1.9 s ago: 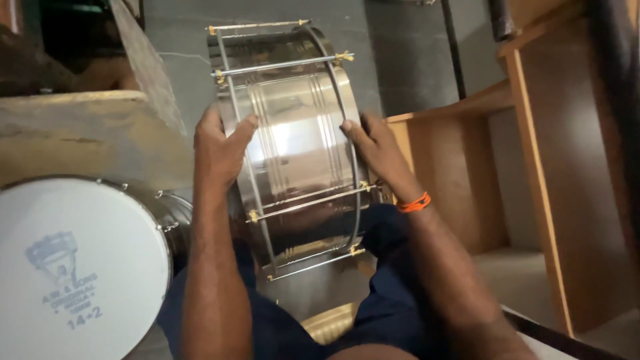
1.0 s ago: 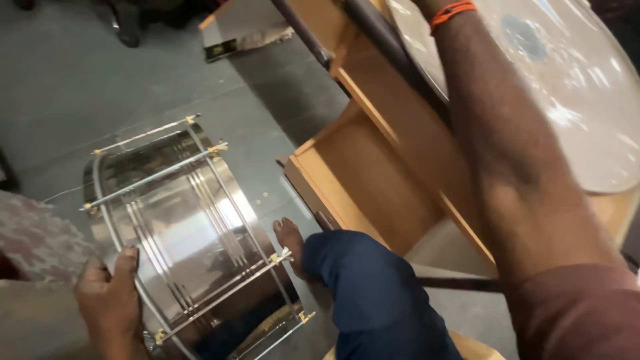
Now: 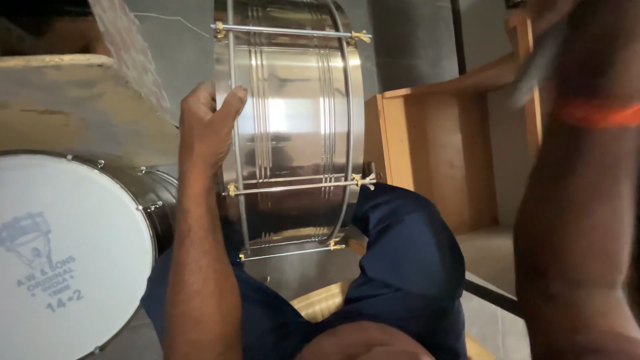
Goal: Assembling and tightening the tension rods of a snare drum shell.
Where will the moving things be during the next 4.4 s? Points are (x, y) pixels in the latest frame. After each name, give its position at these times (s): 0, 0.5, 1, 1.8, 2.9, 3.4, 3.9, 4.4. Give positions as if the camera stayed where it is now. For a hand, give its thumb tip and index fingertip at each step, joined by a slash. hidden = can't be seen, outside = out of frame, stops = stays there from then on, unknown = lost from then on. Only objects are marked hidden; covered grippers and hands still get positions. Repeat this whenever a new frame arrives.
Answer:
chrome snare drum with tension rods: (292, 125) (290, 141) (290, 129) (285, 127) (284, 128) (286, 128) (284, 124) (278, 122)
ball-peen hammer: (540, 58) (294, 70) (323, 49) (276, 26) (255, 2) (265, 1) (406, 50) (402, 104)
left hand: (240, 91)/(233, 105) (240, 96)/(238, 107) (238, 92)/(241, 96) (237, 92)/(235, 101) (232, 65)/(231, 86) (234, 68)/(232, 88) (229, 68)/(225, 86) (192, 68)/(206, 77)
right hand: (445, 45)/(433, 52) (302, 81)/(307, 97) (298, 30)/(302, 57) (278, 39)/(292, 67) outside/(270, 16) outside/(273, 12) (413, 33)/(395, 64) (406, 91)/(392, 112)

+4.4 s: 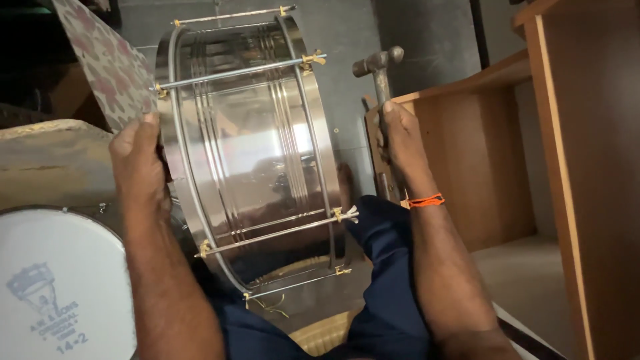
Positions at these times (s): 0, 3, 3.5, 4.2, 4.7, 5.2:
chrome snare drum with tension rods: (250, 155) (237, 176) (242, 178) (292, 159) (310, 144) (302, 102)
left hand: (148, 116)/(166, 121) (286, 158)/(246, 127) (265, 146)/(235, 131) (214, 130)/(211, 107) (232, 151)/(238, 158) (234, 106)/(225, 111)

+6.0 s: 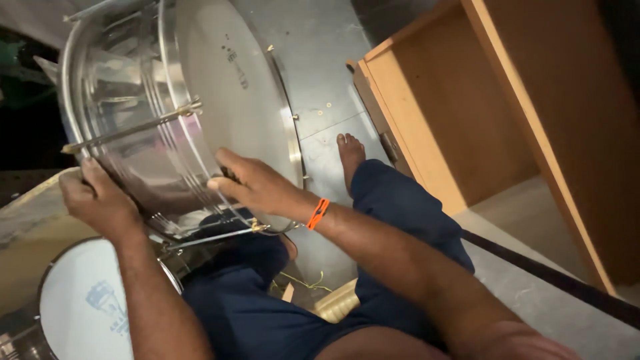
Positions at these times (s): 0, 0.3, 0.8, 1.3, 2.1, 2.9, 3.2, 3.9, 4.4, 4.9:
chrome snare drum with tension rods: (175, 115) (178, 120) (172, 160) (182, 177) (199, 163) (178, 191) (184, 185) (184, 157) (159, 129) (168, 160)
left hand: (93, 167)/(98, 178) (94, 184)/(103, 190) (131, 219)/(130, 223) (160, 237)/(163, 239) (168, 223)/(164, 232) (165, 242)/(160, 242) (166, 241)/(160, 242) (68, 138)/(89, 139) (83, 121)/(85, 129) (148, 202)/(132, 204)
right hand: (212, 182)/(227, 170) (211, 198)/(225, 180) (236, 146)/(233, 142) (258, 147)/(268, 157) (276, 151)/(294, 166) (269, 195)/(269, 182) (260, 164)/(288, 174) (171, 74)/(197, 81) (185, 88)/(203, 79) (256, 126)/(262, 134)

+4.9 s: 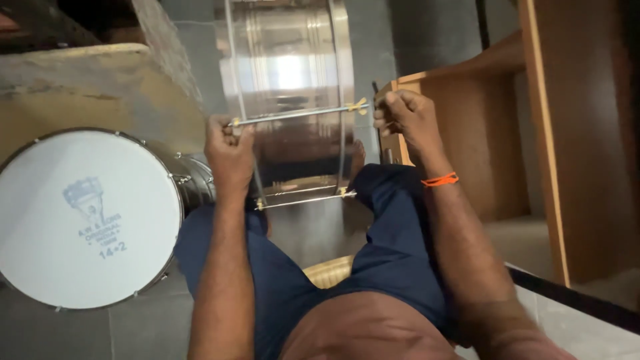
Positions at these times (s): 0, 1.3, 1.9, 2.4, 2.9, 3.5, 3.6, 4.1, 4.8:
chrome snare drum with tension rods: (292, 95) (294, 98) (290, 101) (292, 116) (294, 120) (294, 105) (291, 105) (299, 106) (287, 50)
left hand: (250, 126)/(235, 122) (253, 143)/(237, 143) (254, 145)/(238, 142) (253, 147)/(238, 152) (258, 151)/(241, 157) (264, 159)/(254, 157) (268, 164)/(259, 161) (238, 56)/(229, 60) (243, 69)/(226, 67)
right hand: (385, 95)/(378, 105) (374, 135)/(375, 119) (364, 113)/(370, 133) (364, 140)/(363, 118) (360, 121)/(374, 135) (372, 79)/(373, 103) (369, 41)/(359, 63) (340, 66)/(343, 61) (339, 85)/(345, 88)

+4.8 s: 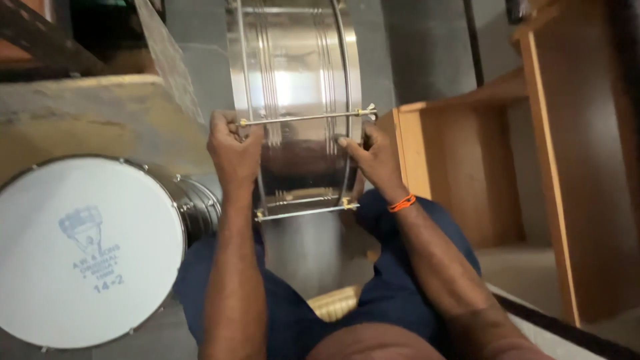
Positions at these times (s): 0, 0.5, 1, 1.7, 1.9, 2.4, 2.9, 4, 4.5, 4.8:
chrome snare drum with tension rods: (298, 105) (299, 138) (301, 142) (298, 144) (300, 148) (299, 146) (299, 144) (300, 127) (286, 109) (284, 116)
left hand: (255, 123)/(240, 121) (261, 168)/(240, 165) (257, 167)/(248, 169) (254, 171)/(247, 172) (254, 172)/(247, 173) (255, 173)/(248, 173) (248, 148)/(244, 157) (251, 132)/(241, 135) (229, 141)/(229, 144) (235, 140)/(235, 140)
right hand: (346, 136)/(351, 139) (372, 146)/(374, 160) (373, 143)/(377, 164) (374, 167)/(374, 148) (372, 166)/(377, 154) (371, 145)/(384, 166) (377, 80)/(368, 93) (340, 135)/(349, 128) (329, 158)/(346, 149) (330, 161)/(350, 151)

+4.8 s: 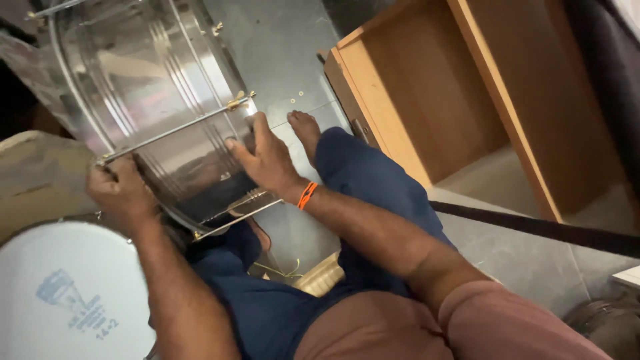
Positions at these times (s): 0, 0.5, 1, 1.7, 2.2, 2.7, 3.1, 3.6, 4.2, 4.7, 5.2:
chrome snare drum with tension rods: (155, 115) (163, 128) (168, 139) (178, 134) (203, 123) (213, 121) (202, 126) (174, 140) (191, 140) (174, 130) (169, 135)
left hand: (120, 161)/(124, 159) (126, 164)/(125, 159) (144, 170)/(143, 169) (160, 177)/(156, 180) (166, 178)/(162, 181) (165, 186)/(162, 183) (170, 200)/(163, 195) (100, 137)/(110, 144) (120, 135)/(113, 152) (120, 142)/(104, 146) (128, 148)/(107, 156)
right hand: (228, 143)/(249, 123) (235, 150)/(251, 133) (247, 89)/(252, 96) (251, 92)/(277, 109) (306, 83)/(307, 76) (295, 96)/(286, 103) (286, 95)/(281, 90) (190, 31)/(210, 52) (224, 97)/(245, 107) (249, 98)/(258, 89) (238, 103)/(233, 85)

